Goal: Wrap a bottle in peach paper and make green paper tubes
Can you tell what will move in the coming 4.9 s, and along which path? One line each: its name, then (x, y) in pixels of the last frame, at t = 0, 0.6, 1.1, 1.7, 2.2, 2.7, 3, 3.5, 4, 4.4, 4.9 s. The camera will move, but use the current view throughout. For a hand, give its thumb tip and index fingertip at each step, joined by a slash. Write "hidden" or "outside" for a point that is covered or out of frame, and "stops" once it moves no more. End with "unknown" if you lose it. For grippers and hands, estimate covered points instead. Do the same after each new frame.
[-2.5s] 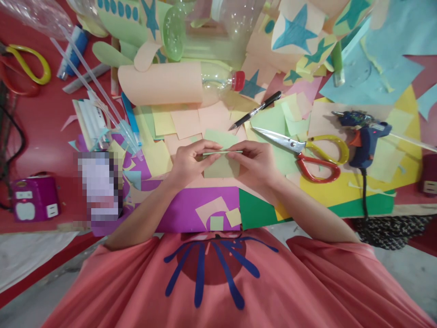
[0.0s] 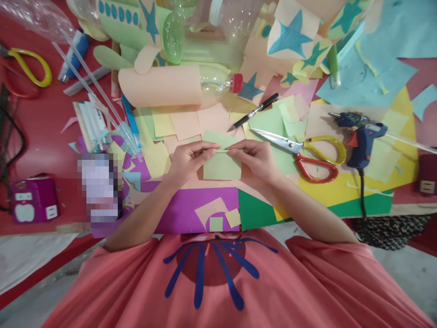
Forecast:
light green paper (rolled tube): (222, 162) (220, 161) (220, 160) (219, 159) (220, 159) (221, 158) (222, 159) (222, 157) (222, 158) (229, 154) (237, 160)
left hand: (217, 152)/(220, 148) (221, 153)/(220, 148) (220, 153)/(223, 151) (220, 153)/(219, 152) (218, 149)/(220, 150) (218, 152)/(219, 152) (220, 153)/(219, 154) (220, 154)/(216, 148) (221, 153)/(220, 154) (220, 156)/(221, 153) (232, 188)/(233, 150)
right hand: (227, 154)/(226, 154) (229, 153)/(224, 152) (230, 153)/(226, 155) (224, 156)/(220, 152) (227, 152)/(224, 153) (228, 154)/(225, 152) (229, 152)/(226, 151) (229, 153)/(228, 150) (231, 153)/(231, 153) (234, 145)/(238, 151) (230, 150)/(237, 156)

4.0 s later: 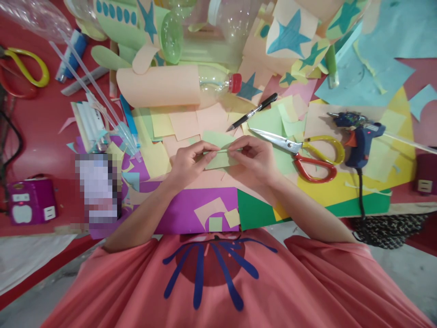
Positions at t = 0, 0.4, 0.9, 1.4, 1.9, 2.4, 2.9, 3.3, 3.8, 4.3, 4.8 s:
light green paper (rolled tube): (221, 158) (228, 154) (236, 160) (232, 158) (233, 159) (233, 158) (232, 158) (232, 158) (231, 157) stops
left hand: (220, 153)/(219, 154) (219, 157)/(220, 153) (231, 188)/(232, 151) (232, 188)/(227, 142) (231, 190)/(229, 146) (231, 187)/(233, 146) (230, 186)/(231, 147) (232, 187)/(233, 146) (230, 186)/(231, 139) (230, 184)/(231, 140) (231, 188)/(229, 137)
right hand: (230, 153)/(230, 154) (233, 146)/(237, 151) (229, 150)/(236, 156) (225, 156)/(221, 161) (226, 155)/(232, 166) (224, 157)/(234, 166) (225, 156)/(233, 166) (221, 162)/(228, 165) (222, 160)/(230, 168) (218, 164)/(230, 167) (220, 161)/(236, 171)

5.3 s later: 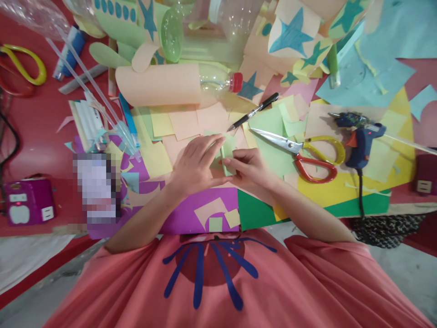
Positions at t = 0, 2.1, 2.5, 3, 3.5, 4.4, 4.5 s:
light green paper (rolled tube): (228, 156) (217, 153) (214, 153) (216, 154) (216, 153) (211, 149) (211, 149)
blue hot glue gun: (361, 136) (430, 163) (307, 132) (270, 144) (271, 144) (266, 148) (266, 148)
left hand: (232, 185)/(228, 139) (219, 154)/(210, 155) (216, 153)/(206, 153) (222, 155)/(212, 151) (222, 155)/(213, 152) (216, 149)/(206, 147) (215, 149)/(206, 147)
right hand: (221, 160)/(243, 170) outside/(397, 144) (300, 151)/(288, 153) (252, 155)/(258, 157) (253, 155)/(261, 161) (251, 161)/(257, 163) (251, 161)/(257, 163)

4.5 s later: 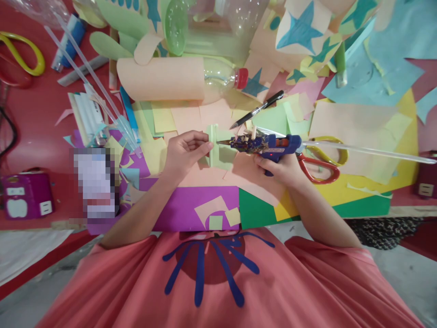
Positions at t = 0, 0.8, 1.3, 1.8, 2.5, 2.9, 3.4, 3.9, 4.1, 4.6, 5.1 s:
light green paper (rolled tube): (214, 146) (207, 139) (203, 135) (212, 143) (214, 148) (214, 147) (214, 147) (216, 143) (219, 145) (223, 149) (226, 150)
blue hot glue gun: (270, 147) (261, 153) (259, 154) (267, 149) (322, 123) (340, 123) (364, 123) stops
left hand: (218, 146)/(208, 144) (210, 138)/(203, 138) (208, 133)/(199, 135) (216, 143)/(207, 142) (219, 148)/(209, 146) (217, 148)/(209, 146) (219, 147)/(207, 148) (221, 147)/(208, 144) (226, 151)/(209, 148) (228, 155)/(215, 154) (225, 155)/(224, 152)
right hand: (254, 160)/(259, 161) (252, 167)/(255, 166) (251, 168)/(250, 167) (253, 163)/(256, 162) (309, 137)/(304, 135) unknown

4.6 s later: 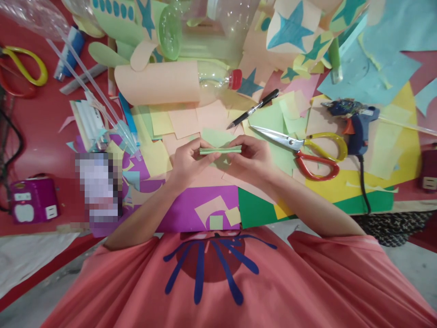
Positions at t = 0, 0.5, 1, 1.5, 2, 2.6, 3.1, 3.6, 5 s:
left hand: (225, 155)/(213, 155) (222, 155)/(221, 153) (221, 156)/(222, 154) (220, 156)/(222, 154) (222, 156)/(219, 147) (223, 155)/(220, 151) (223, 155)/(218, 153) (220, 154)/(219, 147) (211, 142)/(203, 142)
right hand: (223, 156)/(225, 151) (226, 152)/(227, 152) (225, 155)/(225, 154) (225, 153)/(226, 156) (227, 151)/(228, 154) (227, 161)/(218, 146) (228, 159)/(217, 150) (229, 153)/(222, 154) (233, 144)/(236, 145)

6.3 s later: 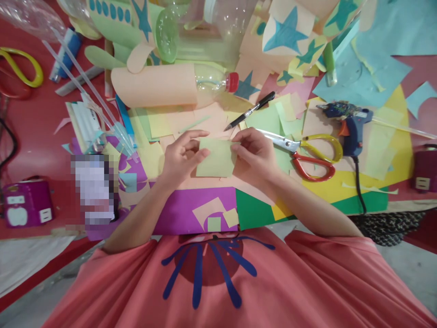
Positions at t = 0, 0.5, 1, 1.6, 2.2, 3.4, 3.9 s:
light green paper square: (215, 158) (222, 165) (222, 167) (221, 168) (222, 167) (219, 166) (219, 164)
left hand: (210, 150)/(208, 136) (221, 153)/(219, 148) (220, 151)/(217, 154) (222, 152)/(219, 151) (222, 156)/(217, 152) (218, 155)/(218, 152) (212, 149)/(214, 145)
right hand: (231, 146)/(234, 145) (227, 149)/(225, 147) (225, 154)/(219, 157) (224, 151)/(222, 152) (220, 155)/(219, 154) (224, 155)/(221, 154) (228, 150)/(228, 149)

